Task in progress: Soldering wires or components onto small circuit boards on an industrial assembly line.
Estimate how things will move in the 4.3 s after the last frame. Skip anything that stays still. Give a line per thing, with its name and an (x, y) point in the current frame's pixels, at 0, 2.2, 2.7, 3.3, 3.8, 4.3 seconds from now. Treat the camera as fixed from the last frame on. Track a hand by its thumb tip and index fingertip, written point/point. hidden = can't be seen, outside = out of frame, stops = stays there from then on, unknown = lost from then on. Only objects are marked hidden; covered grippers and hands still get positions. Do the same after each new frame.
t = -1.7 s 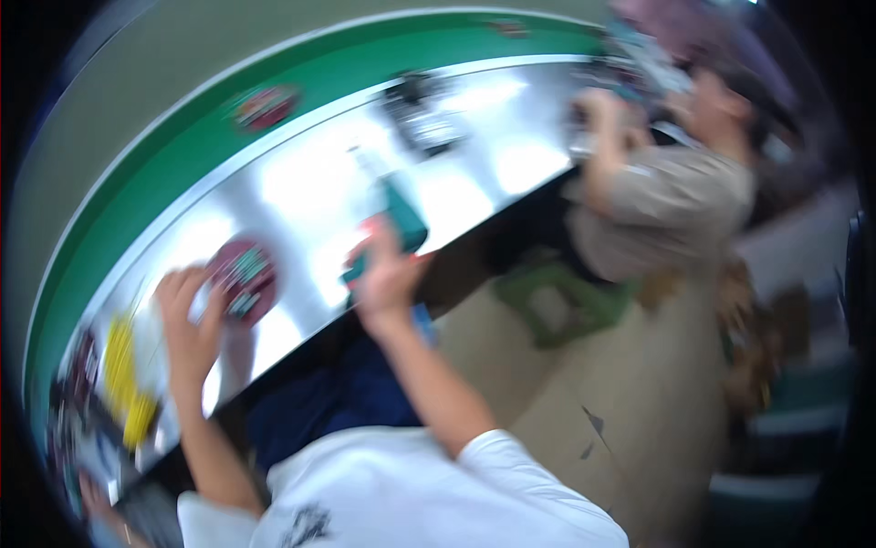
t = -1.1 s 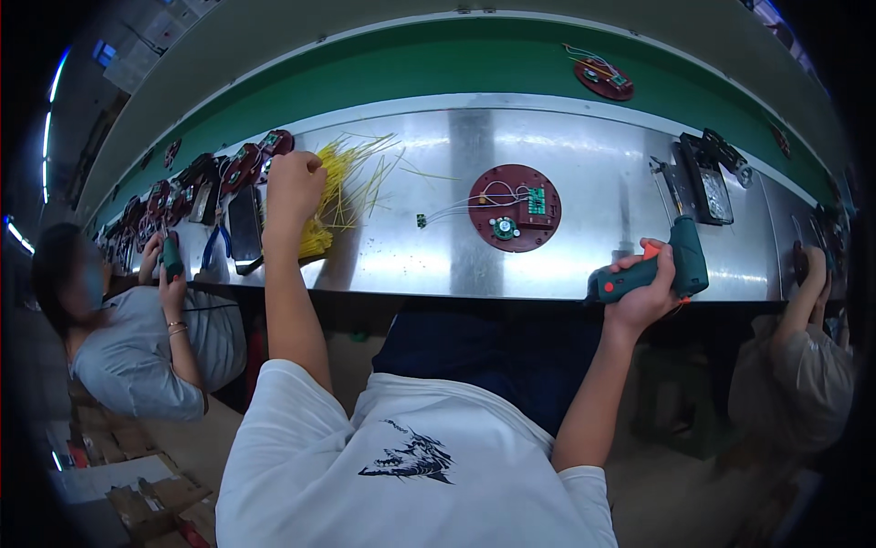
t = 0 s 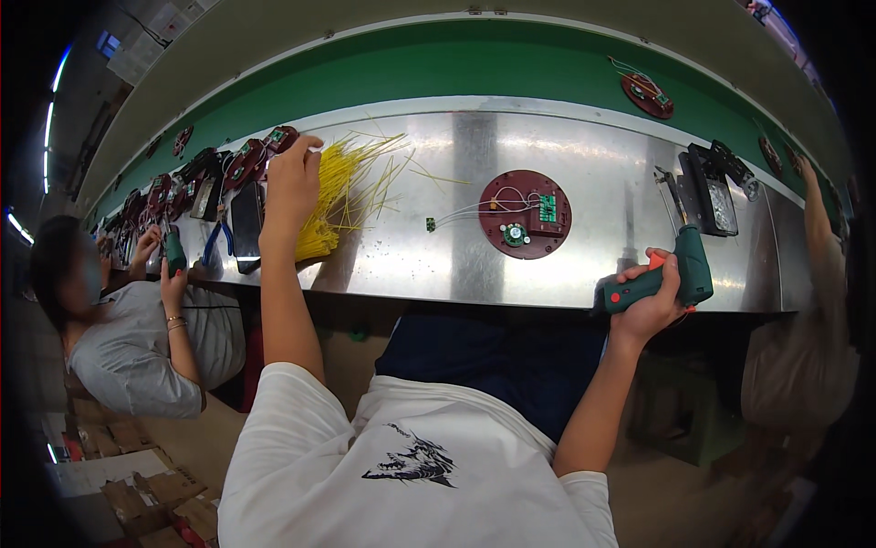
green soldering gun: (690, 264) (649, 246) (651, 249) (637, 253) (665, 274) (627, 308)
thin yellow wire: hidden hidden hidden hidden (502, 217) (524, 217)
right hand: (676, 258)/(656, 251) (632, 239)/(613, 248) (634, 240)/(616, 247) (620, 244)/(594, 259) (648, 283)/(636, 263) (597, 325)/(603, 293)

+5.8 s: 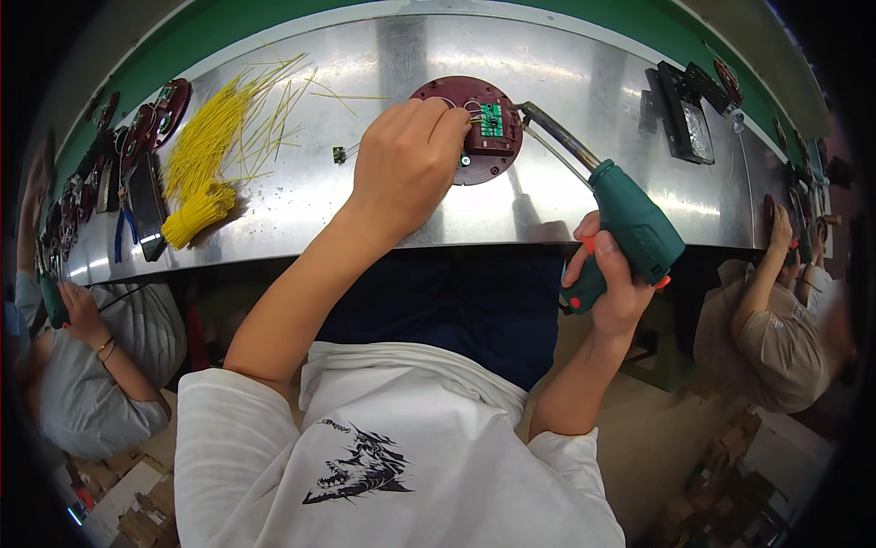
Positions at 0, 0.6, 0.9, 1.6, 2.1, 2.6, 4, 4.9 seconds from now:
green soldering gun: (634, 219) (636, 219) (632, 229) (618, 225) (624, 221) (624, 219) (670, 166) (639, 166)
left hand: (460, 131)/(462, 122) (457, 135)/(468, 121) (456, 137)/(467, 120) (460, 140)/(467, 126) (457, 140)/(467, 125) (456, 140)/(466, 126) (458, 134)/(470, 122) (432, 132)/(438, 121)
right hand: (601, 237)/(596, 200) (606, 233)/(602, 194) (601, 247)/(601, 206) (585, 248)/(585, 208) (590, 243)/(590, 201) (590, 243)/(587, 202) (654, 166)/(621, 167) (622, 162)/(598, 164)

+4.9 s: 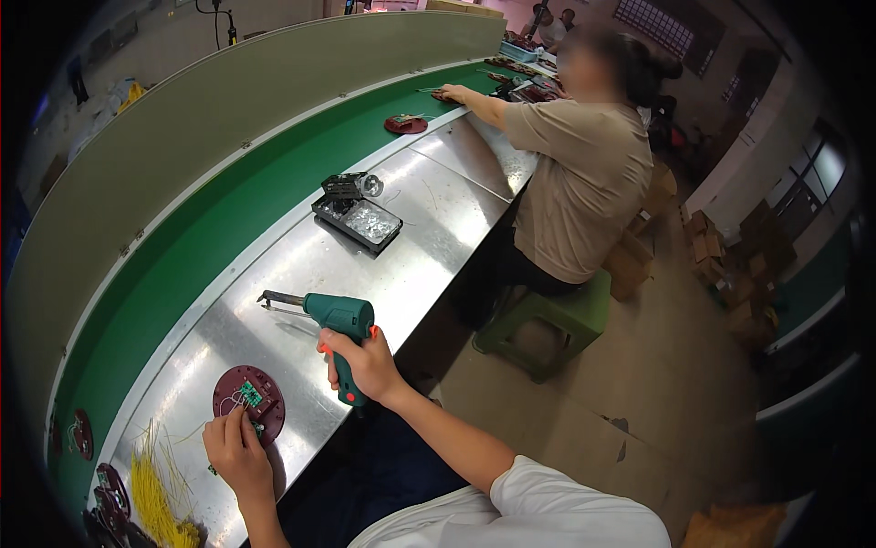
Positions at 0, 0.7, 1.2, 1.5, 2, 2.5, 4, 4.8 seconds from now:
green soldering gun: (341, 316) (349, 316) (361, 302) (352, 306) (353, 305) (358, 303) hidden (359, 307)
maroon disc with circuit board: (249, 406) (249, 406) (249, 406) (249, 406) (249, 406) (237, 412) (169, 321) (169, 321)
maroon disc with circuit board: (82, 434) (82, 434) (82, 434) (82, 434) (82, 434) (82, 434) (128, 350) (234, 398)
left hand: (242, 419)/(238, 411) (257, 436)/(250, 432) (264, 430)/(251, 415) (261, 434)/(252, 424) (258, 430)/(250, 423) (255, 428)/(246, 420) (139, 349)/(121, 320) (259, 415)/(248, 397)
right hand: (326, 332)/(322, 346) (335, 331)/(329, 346) (344, 314)/(333, 332) (341, 318)/(332, 331) (343, 317)/(333, 330) (350, 313)/(337, 328) unknown

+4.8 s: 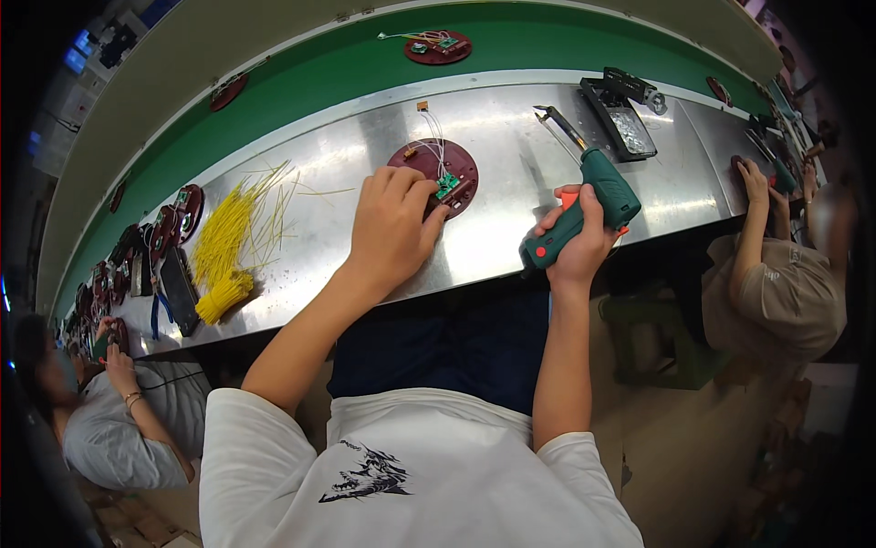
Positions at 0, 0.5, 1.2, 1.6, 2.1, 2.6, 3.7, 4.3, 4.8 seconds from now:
thin yellow wire: (326, 192) (326, 192) (331, 192) (354, 233) (351, 245) (361, 236) (356, 248) (358, 296) (391, 241)
left hand: (435, 213)/(438, 190) (456, 237)/(460, 209) (314, 200)/(320, 183) (343, 248)/(350, 236) (337, 247)/(342, 239) (355, 237)/(350, 237) (339, 267)/(347, 253) (357, 308)/(355, 284) (387, 258)/(390, 246)

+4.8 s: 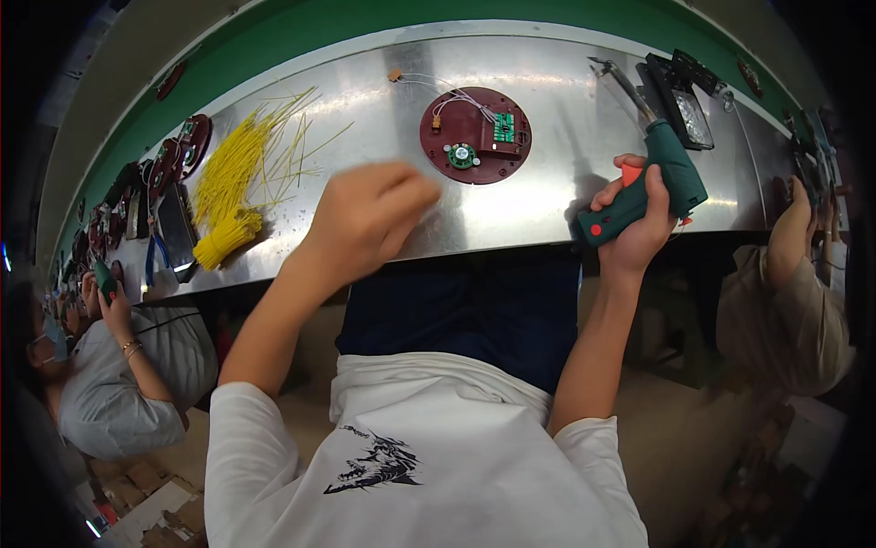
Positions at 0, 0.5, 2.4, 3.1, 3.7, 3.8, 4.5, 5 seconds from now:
green soldering gun: (673, 166) (623, 215) (634, 212) (626, 212) (632, 204) (632, 204) (672, 146) (671, 168)
thin yellow wire: (429, 188) (479, 129) (480, 133) (479, 132) (481, 132) (480, 133) (483, 129) (479, 141)
left hand: (423, 207)/(429, 193) (468, 136)/(470, 126) (468, 138)/(472, 128) (461, 139)/(470, 128) (461, 138)/(472, 127) (461, 139)/(471, 130) (467, 138)/(471, 131) (464, 149)/(469, 141)
right hand: (658, 171)/(634, 159) (591, 236)/(591, 199) (606, 231)/(596, 209) (598, 235)/(591, 200) (605, 229)/(596, 195) (605, 230)/(595, 197) (660, 149)/(632, 148) (656, 168)/(633, 165)

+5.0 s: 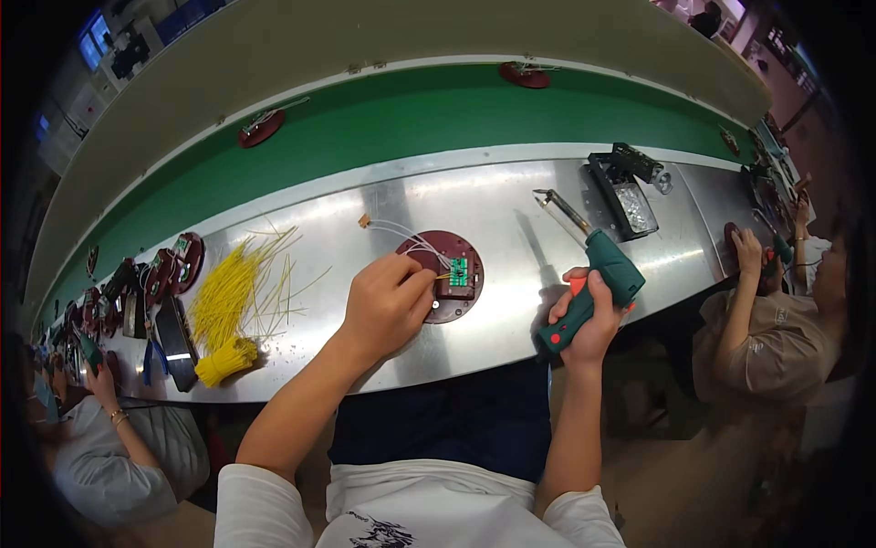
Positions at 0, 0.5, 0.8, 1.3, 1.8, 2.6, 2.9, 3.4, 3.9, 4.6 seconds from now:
green soldering gun: (613, 267) (619, 260) (622, 266) (633, 273) (625, 276) stops
maroon disc with circuit board: (438, 277) (438, 277) (438, 277) (435, 183) (523, 120) stops
maroon disc with circuit board: (261, 129) (261, 129) (261, 129) (261, 129) (261, 129) (261, 129) (261, 129) (261, 129) (385, 122) (403, 122)
thin yellow wire: (439, 277) (435, 266) (434, 273) (422, 173) (508, 113) stops
left hand: (427, 285)/(431, 279) (423, 276)/(426, 269) (430, 278)/(430, 258) (414, 187)/(412, 143) (332, 134)/(308, 126) (357, 134)/(330, 123) (351, 133)/(328, 122) (363, 133)/(341, 106) (371, 144)/(357, 112) (389, 132)/(366, 127)

